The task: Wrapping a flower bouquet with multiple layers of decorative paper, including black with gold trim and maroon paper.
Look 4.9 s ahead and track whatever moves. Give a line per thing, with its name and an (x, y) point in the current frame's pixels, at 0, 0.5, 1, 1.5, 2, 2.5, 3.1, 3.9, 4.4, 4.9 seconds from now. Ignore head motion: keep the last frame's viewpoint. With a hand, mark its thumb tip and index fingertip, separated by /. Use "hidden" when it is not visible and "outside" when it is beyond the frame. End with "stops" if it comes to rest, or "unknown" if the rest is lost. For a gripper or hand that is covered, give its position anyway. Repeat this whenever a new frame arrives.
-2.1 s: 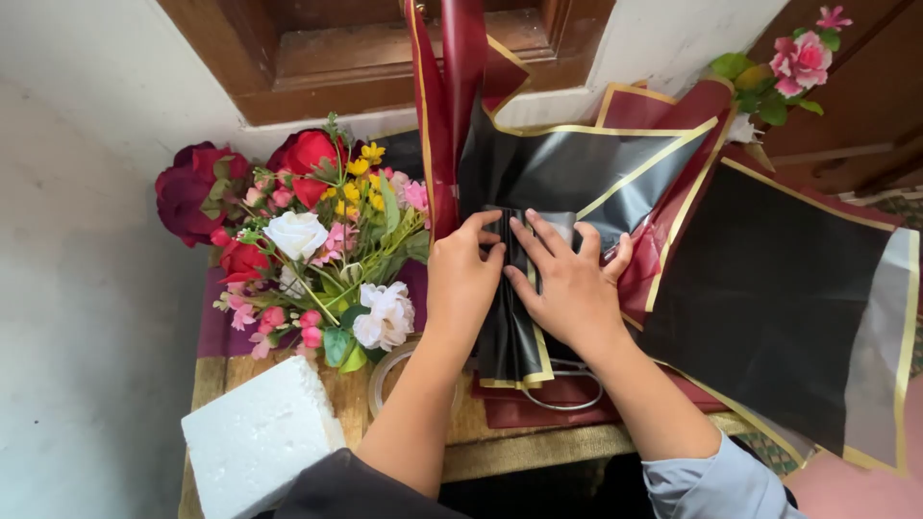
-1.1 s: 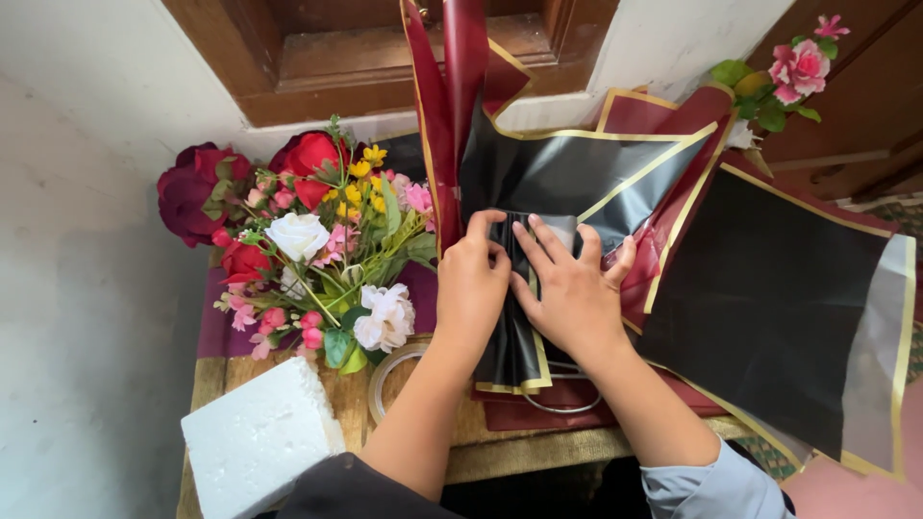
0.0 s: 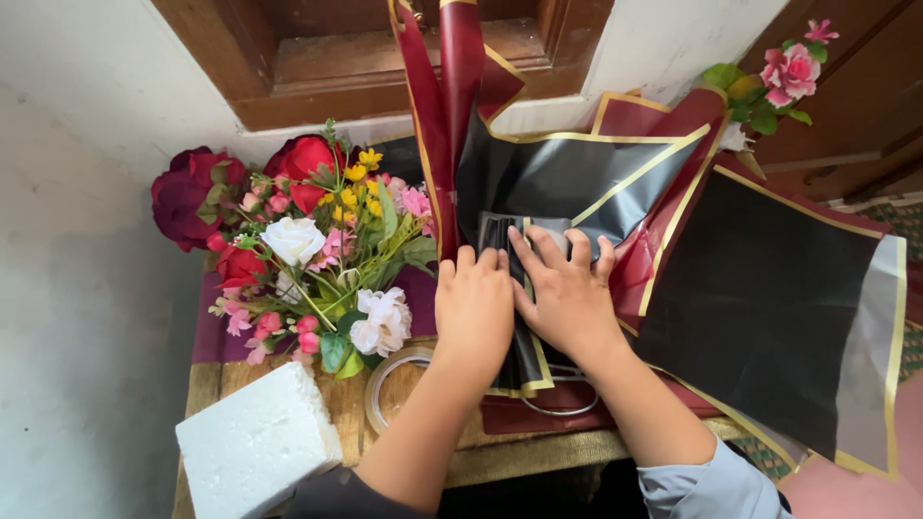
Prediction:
small black paper sheet with gold trim: (519, 308) (512, 308) (506, 298) (509, 285) (508, 297) stops
left hand: (498, 281)/(501, 257) (500, 306)/(499, 268) (487, 298)/(499, 260) (490, 301)/(504, 252) (483, 312)/(499, 268) (499, 301)/(499, 270) (478, 270)/(489, 251) (488, 282)/(491, 258) (497, 273)/(495, 264) (503, 283)/(477, 223)
right hand: (516, 287)/(515, 237) (523, 289)/(520, 242) (518, 302)/(521, 241) (514, 294)/(524, 231) (522, 313)/(522, 244) (522, 315)/(524, 243) (519, 316)/(524, 244) (516, 317)/(523, 245) (517, 318)/(522, 244) (515, 296)/(532, 226)

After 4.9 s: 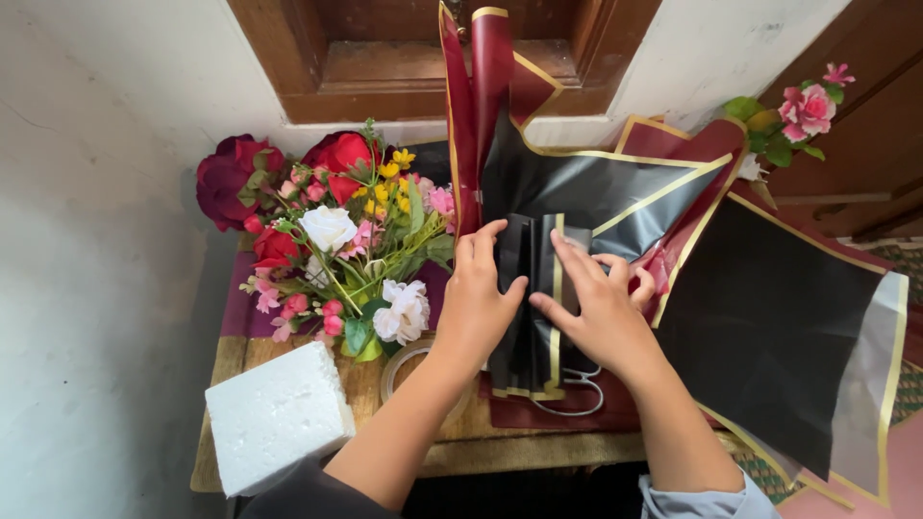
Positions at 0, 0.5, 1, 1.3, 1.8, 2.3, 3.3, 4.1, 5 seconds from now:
small black paper sheet with gold trim: (528, 306) (541, 298) (533, 290) (532, 294) (528, 291) (551, 290) (543, 314) (550, 322) (560, 311)
left hand: (523, 285)/(503, 226) (496, 277)/(492, 214) (460, 269)/(455, 206) (457, 274)/(446, 211) (457, 271)/(444, 206) (480, 268)/(474, 223) (507, 288)/(506, 267) (498, 299)/(488, 235) (525, 285)/(472, 216)
right hand: (533, 299)/(553, 234) (579, 273)/(589, 227) (597, 269)/(599, 240) (600, 273)/(598, 250) (604, 264)/(603, 242) (629, 252)/(652, 209) (584, 270)/(597, 227) (573, 280)/(582, 233) (600, 269)/(634, 213)

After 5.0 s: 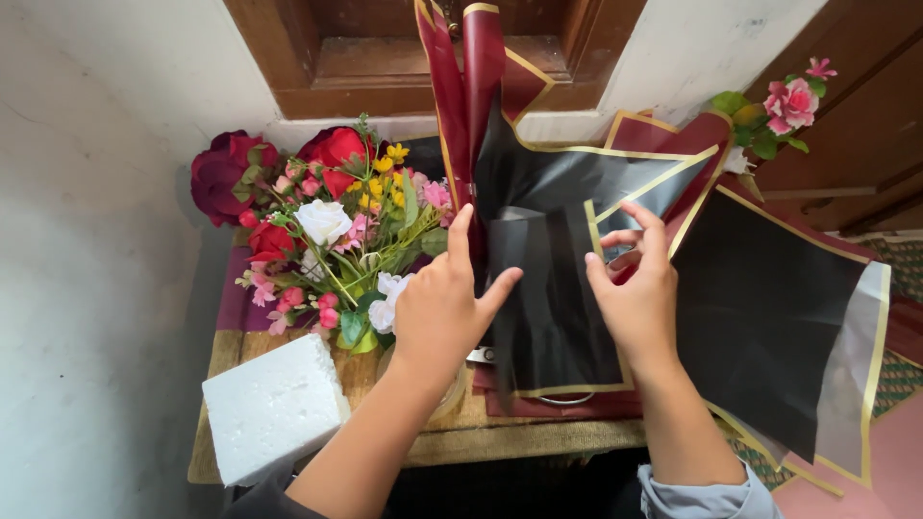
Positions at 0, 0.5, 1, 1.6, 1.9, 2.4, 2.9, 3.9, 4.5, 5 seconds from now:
small black paper sheet with gold trim: (552, 303) (554, 314) (550, 310) (561, 293) (581, 259) (581, 247) (569, 262) (543, 306) (562, 306) (564, 311)
left hand: (517, 277)/(465, 209) (531, 280)/(503, 250) (538, 299)/(485, 242) (519, 282)/(494, 232) (514, 257)/(524, 222) (527, 263)/(526, 225) (521, 269)/(491, 267) (483, 241)/(473, 240) (502, 241)/(505, 237) (505, 243)/(507, 241)
right hand: (590, 260)/(624, 205) (561, 265)/(556, 256) (568, 267)/(567, 251) (570, 264)/(572, 252) (627, 242)/(621, 246) (628, 236)/(621, 241) (507, 305)/(509, 299) (599, 277)/(646, 237) (621, 254)/(623, 248) (580, 258)/(602, 244)

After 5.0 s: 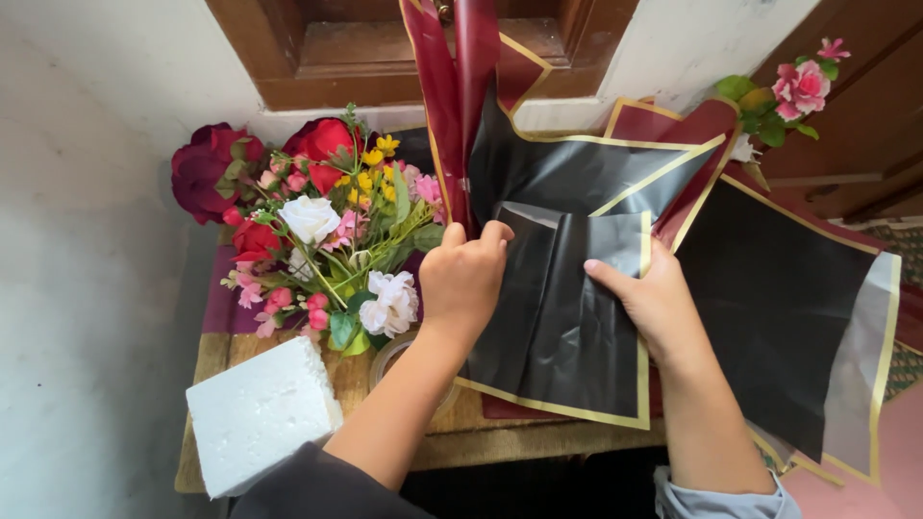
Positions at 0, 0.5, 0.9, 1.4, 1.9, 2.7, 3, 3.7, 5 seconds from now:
small black paper sheet with gold trim: (560, 313) (542, 307) (537, 309) (551, 306) (548, 323) (536, 326) (540, 331) (539, 336) (525, 318)
left hand: (499, 242)/(500, 240) (493, 244)/(492, 240) (491, 240)/(492, 232) (498, 246)/(509, 218) (504, 254)/(509, 240) (501, 301)/(511, 296) (519, 307)/(509, 303) (427, 315)/(436, 322) (523, 268)/(511, 270)
right hand: (576, 257)/(600, 242) (552, 261)/(578, 236) (547, 263)/(572, 236) (563, 256)/(587, 236) (580, 257)/(601, 195) (582, 304)/(560, 280) (570, 292)/(565, 287) (589, 284)/(587, 279) (559, 278)/(561, 266)

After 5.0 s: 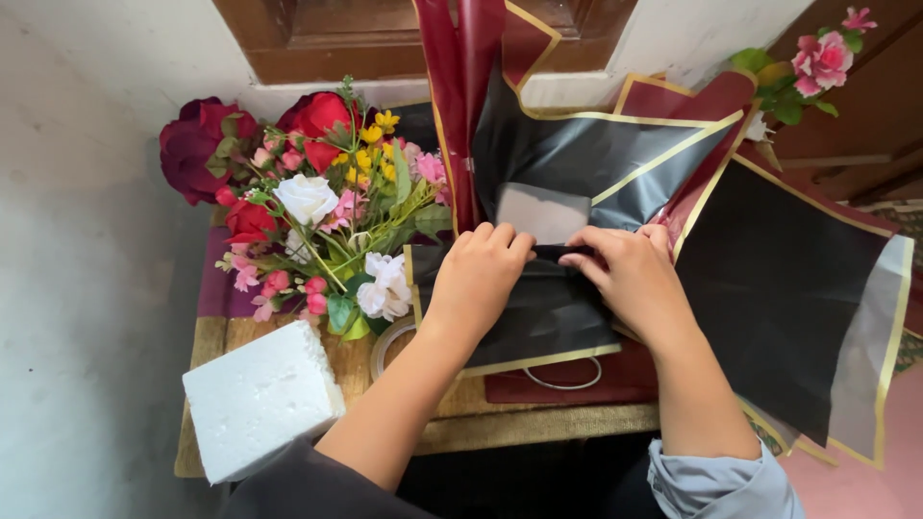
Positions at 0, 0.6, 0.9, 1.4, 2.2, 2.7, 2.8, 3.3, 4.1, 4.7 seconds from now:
small black paper sheet with gold trim: (531, 303) (528, 304) (530, 305) (533, 311) (575, 216) (580, 195) (563, 190) (556, 236) (542, 252) (549, 254)
left hand: (529, 252)/(517, 254) (531, 271)/(520, 238) (530, 266)/(516, 241) (541, 284)/(528, 256) (533, 209)/(526, 234) (555, 220)/(538, 243) (547, 234)/(536, 252) (504, 269)/(519, 263) (493, 273)/(491, 255) (501, 284)/(510, 256)
right hand: (567, 262)/(568, 250) (555, 256)/(560, 232) (563, 271)/(564, 229) (561, 276)/(573, 256) (667, 228)/(646, 214) (695, 211)/(674, 203) (683, 236)/(652, 218) (643, 268)/(628, 269) (609, 262)/(611, 253) (608, 266)/(612, 246)

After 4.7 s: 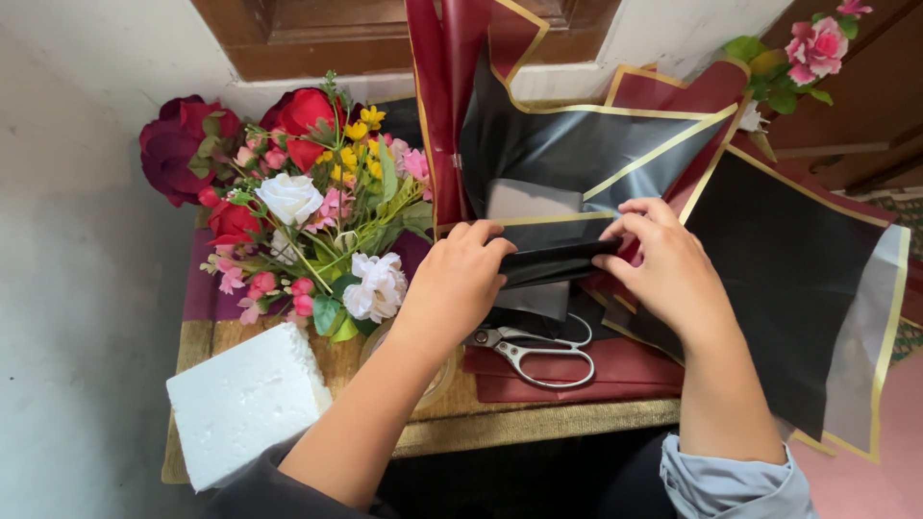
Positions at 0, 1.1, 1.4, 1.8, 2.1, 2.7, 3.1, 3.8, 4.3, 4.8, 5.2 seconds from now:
small black paper sheet with gold trim: (542, 252) (536, 260) (535, 262) (542, 270) (543, 274) (518, 250) (542, 263) (535, 275) (544, 278) stops
left hand: (494, 284)/(503, 255) (504, 291)/(511, 251) (504, 293)/(512, 239) (496, 290)/(513, 261) (498, 292)/(502, 272) (507, 268)/(499, 237) (547, 264)/(542, 245) (530, 271)/(523, 209) (520, 273)/(516, 229) (515, 267)/(519, 249) (522, 269)/(507, 248)
right hand: (603, 263)/(606, 243) (561, 281)/(563, 234) (559, 287)/(557, 233) (565, 289)/(562, 246) (583, 285)/(581, 263) (614, 223)/(604, 206) (548, 250)/(566, 216) (547, 256)/(565, 206) (568, 253)/(575, 204) (583, 247)/(577, 201) (574, 246)/(577, 204)

